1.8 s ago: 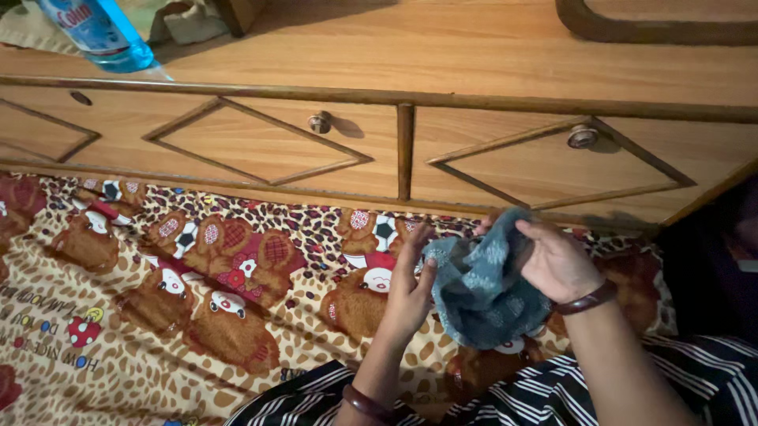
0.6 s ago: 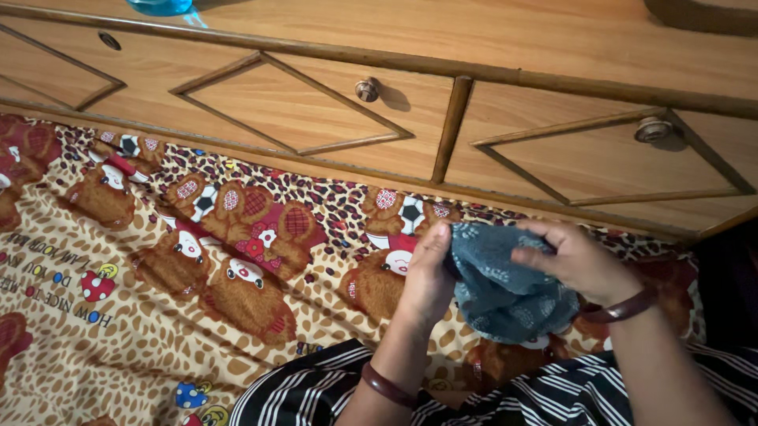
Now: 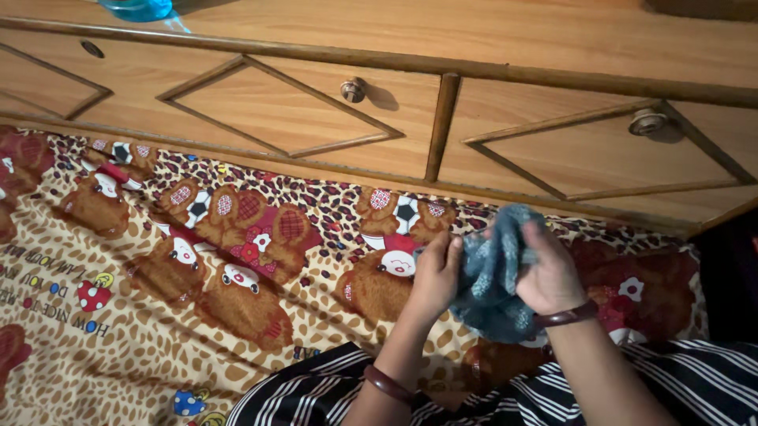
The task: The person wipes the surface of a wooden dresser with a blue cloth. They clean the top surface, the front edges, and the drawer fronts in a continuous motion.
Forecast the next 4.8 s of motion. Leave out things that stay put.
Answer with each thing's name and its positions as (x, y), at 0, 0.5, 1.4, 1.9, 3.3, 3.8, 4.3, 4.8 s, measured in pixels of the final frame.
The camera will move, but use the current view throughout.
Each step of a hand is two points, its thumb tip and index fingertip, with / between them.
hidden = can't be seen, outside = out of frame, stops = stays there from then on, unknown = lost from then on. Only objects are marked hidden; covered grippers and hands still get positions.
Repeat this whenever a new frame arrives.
blue patterned cloth: (495, 278) (504, 283) (510, 275) (509, 281) (518, 281) (527, 288) (515, 286) (507, 278)
left hand: (460, 238)/(454, 250) (451, 245)/(448, 241) (448, 243)/(447, 241) (449, 244)/(449, 240) (453, 249)/(453, 241) (482, 259)/(487, 233) (473, 252)/(474, 262) (471, 253)/(462, 256)
right hand: (532, 223)/(503, 210) (486, 191)/(487, 180) (563, 207)/(560, 202) (539, 200)/(533, 200) (574, 215)/(580, 208) (548, 256)/(526, 230) (537, 242)/(519, 239) (555, 214)/(529, 212)

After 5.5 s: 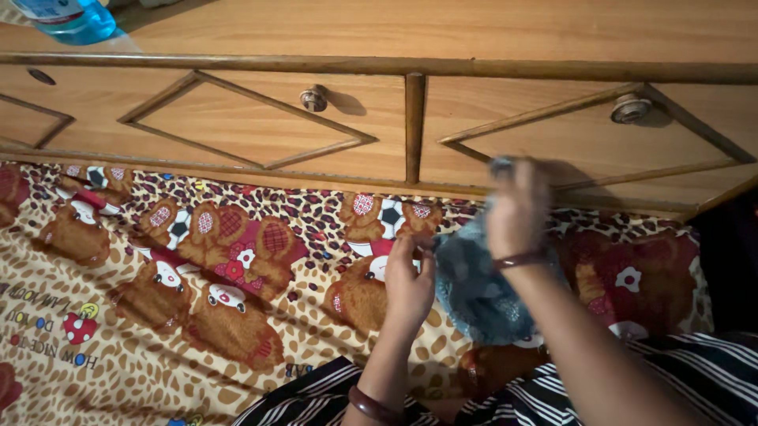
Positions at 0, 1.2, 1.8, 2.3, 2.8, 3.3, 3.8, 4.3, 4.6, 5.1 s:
blue patterned cloth: (483, 282) (490, 282) (521, 282) (570, 248) (607, 274) (594, 268) (595, 271) (597, 273) (581, 269) (528, 281)
left hand: (426, 254)/(427, 246) (429, 259)/(431, 252) (442, 275)/(443, 269) (488, 278)/(500, 250) (541, 130)/(582, 37) (537, 131)/(577, 40) (546, 143)/(583, 45) (552, 141)/(587, 48) (523, 168)/(554, 93) (467, 283)/(486, 240)
right hand: (505, 191)/(499, 172) (518, 175)/(523, 156) (639, 185)/(652, 182) (719, 170)/(748, 168) (723, 137)/(724, 118) outside outside (740, 159)/(745, 143) (735, 184)/outside (527, 216)/(540, 205)

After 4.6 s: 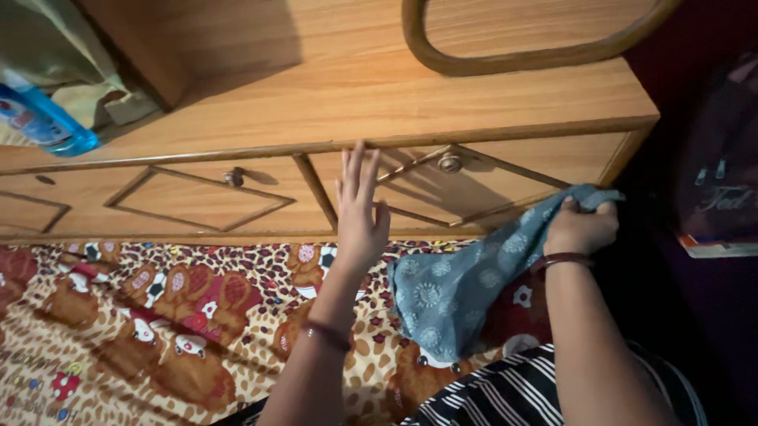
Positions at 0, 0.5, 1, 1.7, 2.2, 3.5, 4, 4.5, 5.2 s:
blue patterned cloth: (471, 278) (435, 293) (437, 298) (361, 292) (209, 159) (282, 263) (273, 223) (321, 219) (308, 218)
left hand: (378, 206)/(377, 154) (354, 298)/(361, 262) (396, 276)/(382, 225) (310, 261)/(301, 246) (33, 130)/(2, 118) (195, 330)/(174, 300) (167, 192)/(136, 152) (184, 186)/(161, 147) (174, 194)/(160, 152)
right hand: (569, 197)/(587, 189) (427, 238)/(437, 228) (467, 218)/(460, 208) (360, 156)/(349, 129) (138, 8)/outside (281, 185)/(292, 181) (214, 159)/(200, 149) (276, 163)/(264, 151) (248, 165)/(245, 149)

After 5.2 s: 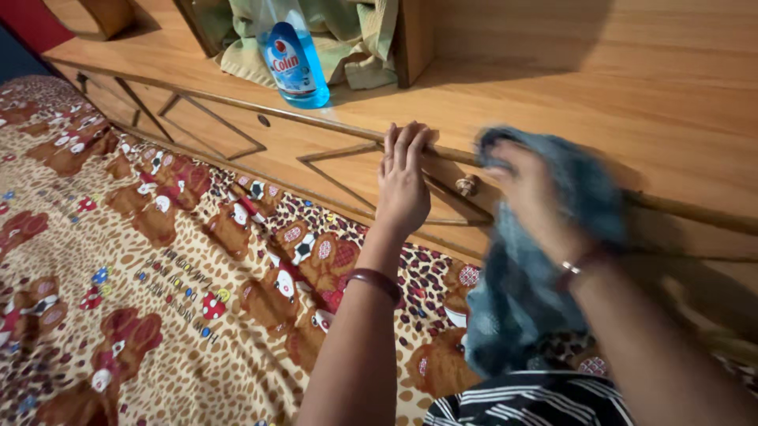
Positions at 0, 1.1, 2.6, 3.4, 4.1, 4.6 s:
blue patterned cloth: (539, 254) (461, 242) (503, 267) (475, 281) stops
left hand: (413, 177)/(427, 130) (411, 307)/(401, 255) (398, 311)/(383, 266) (407, 317)/(397, 271) (399, 318)/(385, 270) (386, 305)/(363, 260)
right hand: (490, 169)/(494, 151) (425, 197)/(403, 175) (486, 241)/(482, 214) (430, 252)/(430, 246) (414, 241)/(418, 237) (421, 246)/(424, 244)

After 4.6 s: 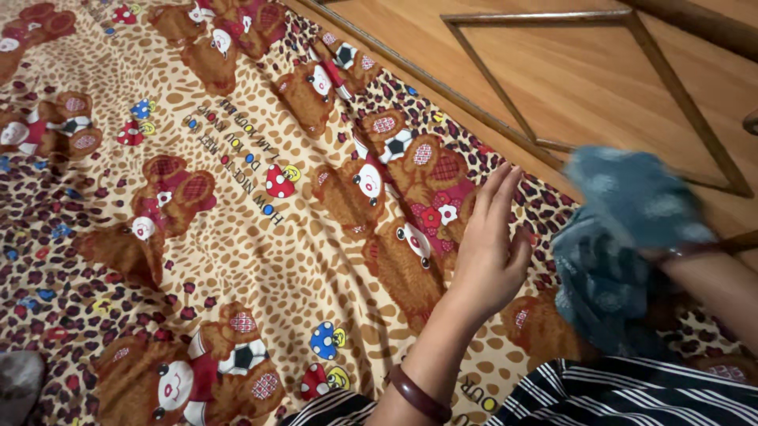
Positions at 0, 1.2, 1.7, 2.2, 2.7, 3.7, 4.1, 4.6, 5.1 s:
blue patterned cloth: (618, 237) (469, 98) (553, 134) (583, 157) (553, 152) (618, 222) (529, 172) (672, 209) outside
left hand: (524, 233)/(520, 168) (432, 205)/(421, 137) (443, 197)/(415, 118) (430, 193)/(402, 133) (443, 208)/(415, 158) (476, 225)/(459, 165) (445, 212)/(428, 152) (450, 229)/(456, 167) (618, 181)/(677, 113)
right hand: (556, 175)/(558, 174) (412, 7)/(416, 14) (465, 65)/(466, 70) (531, 62)/(530, 61) (537, 63)/(535, 47) (606, 189)/(602, 144) (481, 91)/(478, 91) (744, 168)/(728, 124) outside

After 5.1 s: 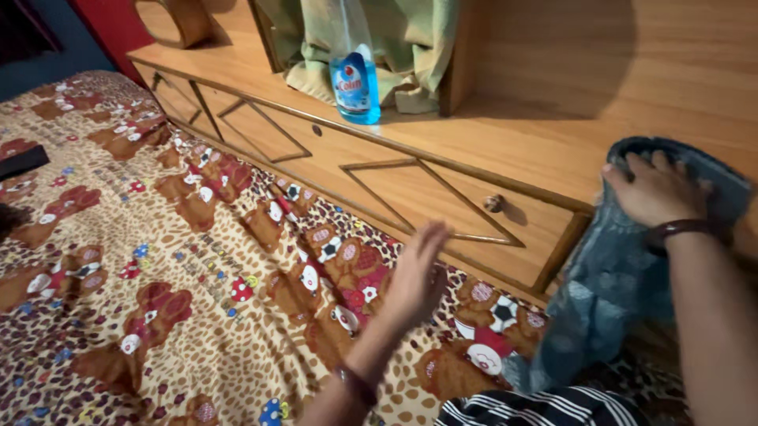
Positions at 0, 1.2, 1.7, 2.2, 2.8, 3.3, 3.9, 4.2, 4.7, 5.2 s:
blue patterned cloth: (622, 266) (681, 301) (512, 233) (616, 263) (620, 266) (541, 231) (619, 259) (523, 230) (634, 256) (504, 206)
left hand: (437, 268)/(449, 228) (460, 164)/(454, 141) (464, 172)/(453, 145) (462, 168)/(455, 141) (459, 171)/(449, 143) (459, 170)/(449, 143) (457, 170)/(448, 142) (457, 167)/(445, 140) (465, 141)/(447, 149) (461, 139)/(443, 120)
right hand: (608, 168)/(630, 155) (700, 223)/(704, 197) (482, 158)/(485, 137) (606, 193)/(613, 179) (633, 207)/(643, 185) (505, 155)/(524, 137) (597, 185)/(618, 168) (490, 157)/(491, 138) (628, 169)/(649, 157) (470, 132)/(473, 117)

